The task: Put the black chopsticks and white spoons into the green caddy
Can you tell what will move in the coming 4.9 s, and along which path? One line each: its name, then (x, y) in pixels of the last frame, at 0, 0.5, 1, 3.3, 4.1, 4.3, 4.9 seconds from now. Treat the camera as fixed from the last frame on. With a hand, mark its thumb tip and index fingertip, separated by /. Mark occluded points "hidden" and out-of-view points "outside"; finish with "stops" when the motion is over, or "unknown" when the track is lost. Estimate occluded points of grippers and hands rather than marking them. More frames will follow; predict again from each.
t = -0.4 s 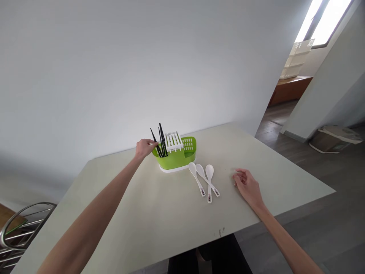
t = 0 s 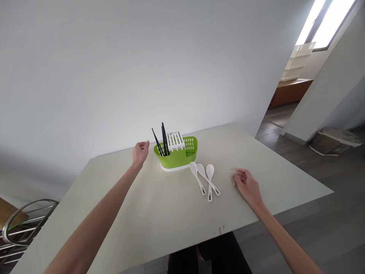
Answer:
white spoon: (210, 182) (210, 182) (209, 184) hidden (232, 196) (231, 194) (185, 141)
left hand: (150, 142)/(147, 145) (137, 197)/(138, 196) (134, 207)/(137, 208) (137, 209)/(139, 209) (169, 219)/(173, 213) (222, 233)/(222, 209) (172, 212)/(177, 200)
right hand: (236, 175)/(236, 172) (227, 174)/(225, 172) (213, 169)/(212, 169) unknown

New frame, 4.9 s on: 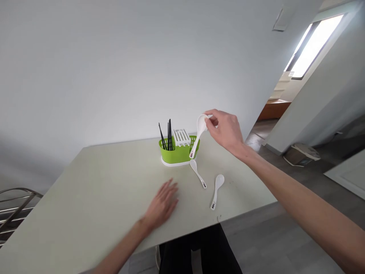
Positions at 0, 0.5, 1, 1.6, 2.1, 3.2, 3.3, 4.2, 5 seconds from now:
white spoon: (198, 135) (166, 139) (164, 141) (162, 144) stops
white spoon: (217, 190) (217, 190) (217, 190) (217, 190) (216, 189) (167, 138) (167, 142) (161, 140) (161, 140)
white spoon: (198, 174) (198, 174) (198, 174) (198, 174) (198, 174) (198, 174) (198, 174) (198, 174) (174, 164)
left hand: (176, 201)/(180, 190) (140, 189)/(141, 185) (134, 193)/(140, 190) (133, 193)/(139, 190) (137, 190)/(141, 188) (134, 193)/(139, 193) stops
right hand: (208, 120)/(202, 117) (166, 132)/(165, 133) (162, 145)/(159, 144) (165, 149)/(161, 144) (221, 176)/(221, 173) (170, 133)/(168, 133) (170, 139)/(166, 139) (187, 156)/(186, 157) (172, 163)/(172, 162)

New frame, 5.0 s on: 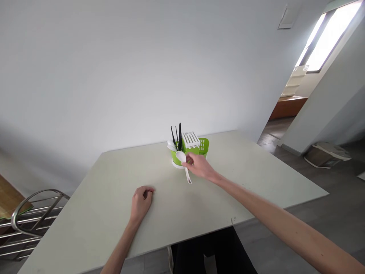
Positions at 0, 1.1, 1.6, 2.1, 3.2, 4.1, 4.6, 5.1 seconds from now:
white spoon: (185, 165) (221, 135) stops
green utensil caddy: (190, 152) (190, 152) (190, 152) (193, 153) (226, 140) stops
left hand: (149, 192)/(153, 191) (148, 193)/(153, 193) (149, 192)/(153, 191) (149, 191)/(152, 192) (148, 190)/(151, 191) (147, 190)/(150, 189) (152, 189)/(149, 182) (153, 191)/(149, 181)
right hand: (183, 164)/(183, 163) (178, 155)/(177, 152) (204, 160)/(201, 148) (209, 162)/(202, 153) (240, 156)/(243, 143) (239, 180)/(239, 171) (240, 184)/(240, 174) (241, 184)/(240, 173)

